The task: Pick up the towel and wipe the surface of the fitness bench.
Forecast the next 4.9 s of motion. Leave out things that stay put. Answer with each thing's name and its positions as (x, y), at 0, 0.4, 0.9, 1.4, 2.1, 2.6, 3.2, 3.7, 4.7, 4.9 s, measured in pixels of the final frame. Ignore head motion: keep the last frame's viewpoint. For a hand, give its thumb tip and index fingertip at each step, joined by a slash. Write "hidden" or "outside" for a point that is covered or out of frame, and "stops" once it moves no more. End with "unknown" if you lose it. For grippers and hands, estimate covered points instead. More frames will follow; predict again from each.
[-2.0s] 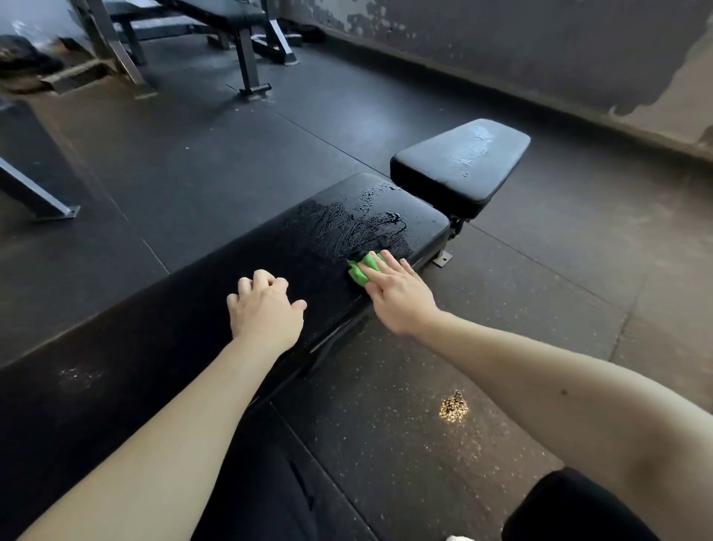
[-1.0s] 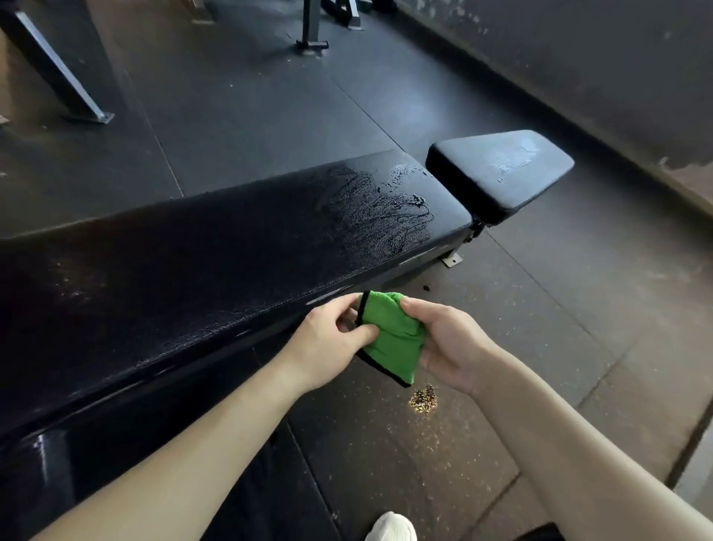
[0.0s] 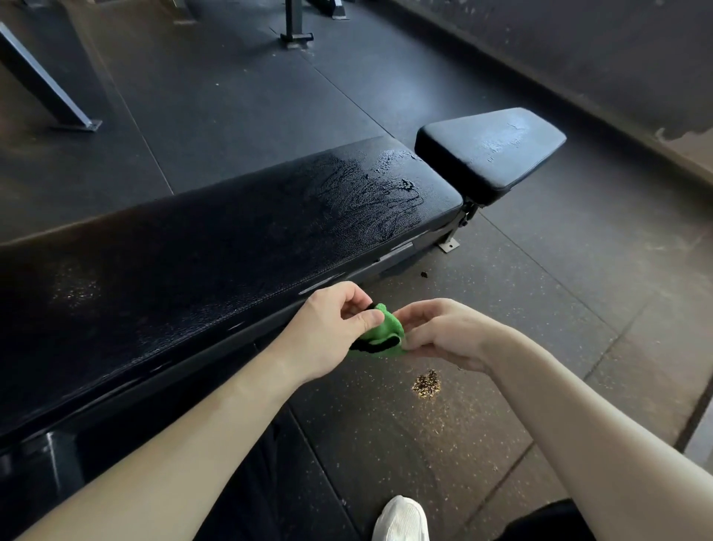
green towel with black trim: (381, 331) (368, 339) (382, 340) (394, 359) (396, 345) (416, 296) (405, 205) (392, 198) (442, 182) (414, 196)
left hand: (380, 310)/(372, 313) (374, 285)/(367, 293) (369, 273)/(363, 281) (365, 358)/(362, 359) (378, 360)/(367, 310) (391, 269)/(391, 253) (379, 220)/(357, 203) (377, 226)/(356, 203) (383, 223)/(361, 209) (384, 222)/(361, 206)
right hand: (409, 349)/(389, 332) (394, 345)/(388, 341) (394, 330)/(391, 329) (396, 318)/(395, 326) (411, 351)/(414, 318) (423, 286)/(432, 282) (395, 207)/(404, 204) (382, 220)/(369, 198) (444, 194)/(439, 179) (412, 215)/(404, 198)

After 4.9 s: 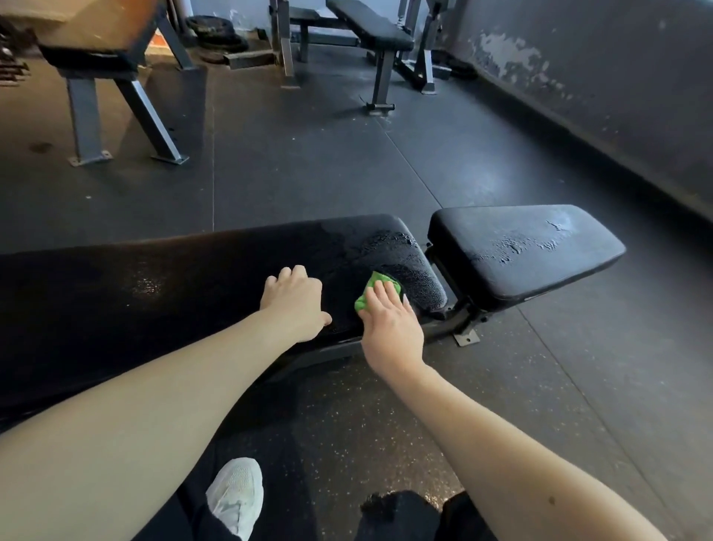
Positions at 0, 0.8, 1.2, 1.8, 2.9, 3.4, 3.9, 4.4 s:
green towel with black trim: (378, 289) (418, 270) (360, 267) (360, 238) (336, 218) (375, 213) (383, 215) (406, 257)
left hand: (331, 312)/(316, 288) (319, 298)/(307, 280) (313, 290)/(300, 272) (297, 286)/(283, 269) (285, 276)/(271, 261) (289, 273)/(277, 257) (316, 281)/(304, 260) (343, 283)/(332, 262)
right hand: (367, 310)/(369, 288) (405, 286)/(407, 269) (357, 284)/(352, 263) (356, 254)/(354, 238) (326, 241)/(327, 233) (375, 230)/(373, 225) (378, 226)/(378, 223) (399, 271)/(400, 261)

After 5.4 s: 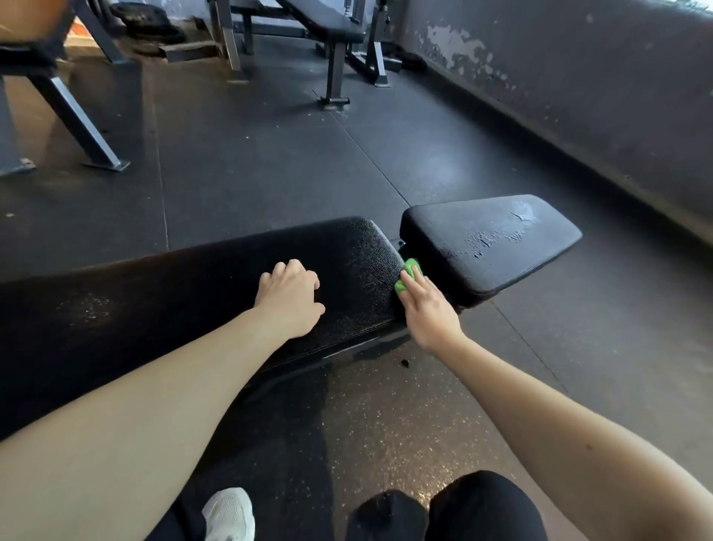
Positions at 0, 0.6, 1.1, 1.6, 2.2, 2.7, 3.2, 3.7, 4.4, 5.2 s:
green towel with black trim: (409, 273) (386, 260) (367, 264) (389, 338) (436, 359) (526, 333) (543, 277) (489, 263) (477, 268) (454, 242)
left hand: (323, 301)/(317, 280) (273, 309)/(271, 299) (256, 315)/(257, 313) (370, 326)/(370, 288) (420, 324)/(414, 324) (519, 309)/(494, 298) (473, 265)/(457, 246) (463, 266)/(445, 243) (460, 264)/(447, 244) (460, 274)/(440, 260)
right hand: (399, 289)/(401, 271) (378, 279)/(376, 260) (364, 277)/(361, 264) (403, 308)/(381, 312) (443, 358)/(433, 339) (533, 329)/(518, 312) (538, 275)/(544, 270) (491, 282)/(486, 269) (485, 284)/(473, 271) (460, 256)/(443, 241)

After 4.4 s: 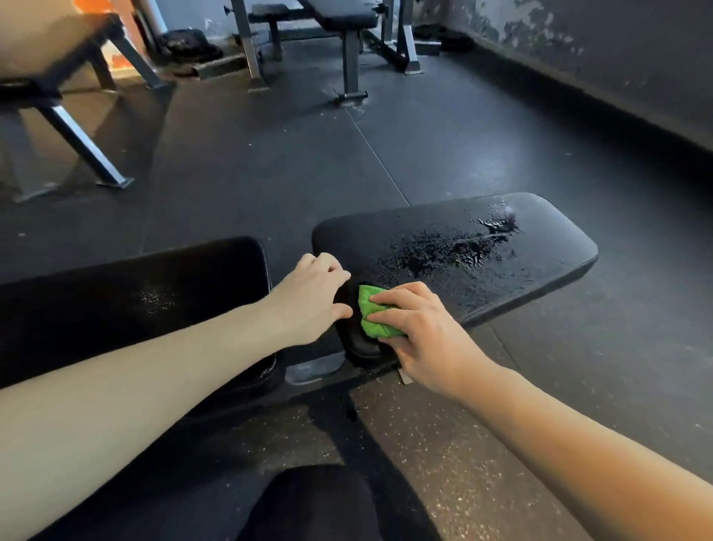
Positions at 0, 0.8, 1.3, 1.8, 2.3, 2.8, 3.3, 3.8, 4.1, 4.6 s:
green towel with black trim: (377, 311) (349, 272) (338, 269) (353, 268) (443, 273) (431, 272) (388, 255) (359, 237) (338, 256) (324, 257)
left hand: (353, 305)/(346, 273) (345, 322)/(328, 297) (345, 326)/(332, 305) stops
right hand: (388, 337)/(371, 317) (352, 294)/(337, 269) (346, 286)/(329, 263) (358, 286)/(348, 268) (440, 295)/(437, 273) (425, 295)/(423, 277) (382, 276)/(382, 262) (358, 256)/(355, 245) (346, 271)/(331, 252) (332, 277)/(316, 261)

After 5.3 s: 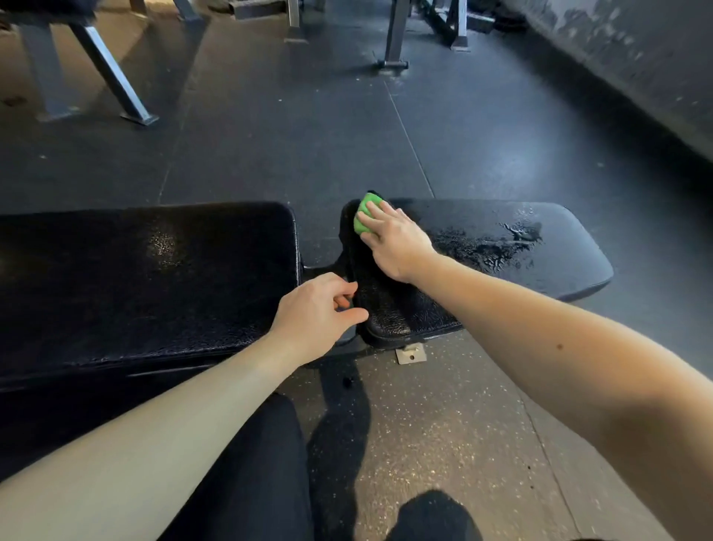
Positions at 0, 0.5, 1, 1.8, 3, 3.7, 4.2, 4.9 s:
green towel with black trim: (368, 212) (387, 209) (403, 224) (431, 254) (505, 290) (514, 259) (488, 235) (444, 206)
left hand: (367, 306)/(356, 282) (366, 305)/(357, 282) (365, 307)/(357, 283) (365, 307)/(356, 284) (439, 288)/(422, 253) (426, 271)/(408, 239) (426, 272)/(407, 236) (426, 273)/(407, 229)
right hand: (368, 231)/(363, 215) (387, 229)/(380, 212) (411, 243)/(402, 222) (422, 282)/(422, 272) (498, 309)/(494, 295) (498, 280)/(498, 279) (474, 255)/(475, 248) (446, 221)/(436, 207)

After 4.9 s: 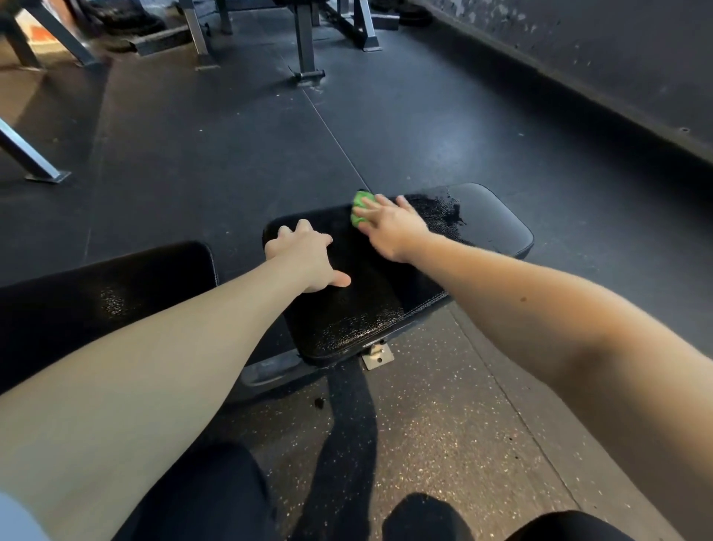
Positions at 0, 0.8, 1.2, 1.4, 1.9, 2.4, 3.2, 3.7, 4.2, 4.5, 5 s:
green towel with black trim: (362, 209) (409, 198) (439, 215) (410, 248) (444, 274) (463, 307) (460, 267) (513, 225) (453, 231) (484, 202) (469, 189)
left hand: (353, 280)/(329, 240) (351, 278)/(326, 244) (352, 278)/(328, 243) (352, 279)/(327, 247) (396, 309)/(383, 287) (455, 294)/(452, 276) (412, 266)/(408, 235) (420, 271)/(409, 240) (421, 272)/(403, 236) stops
right hand: (366, 223)/(356, 211) (401, 220)/(403, 214) (437, 234)/(435, 226) (405, 272)/(404, 262) (438, 298)/(433, 288) (463, 276)/(451, 275) (425, 273)/(435, 263) (511, 245)/(505, 231) (445, 252)/(442, 237) (467, 223)/(470, 216) (454, 209)/(456, 206)

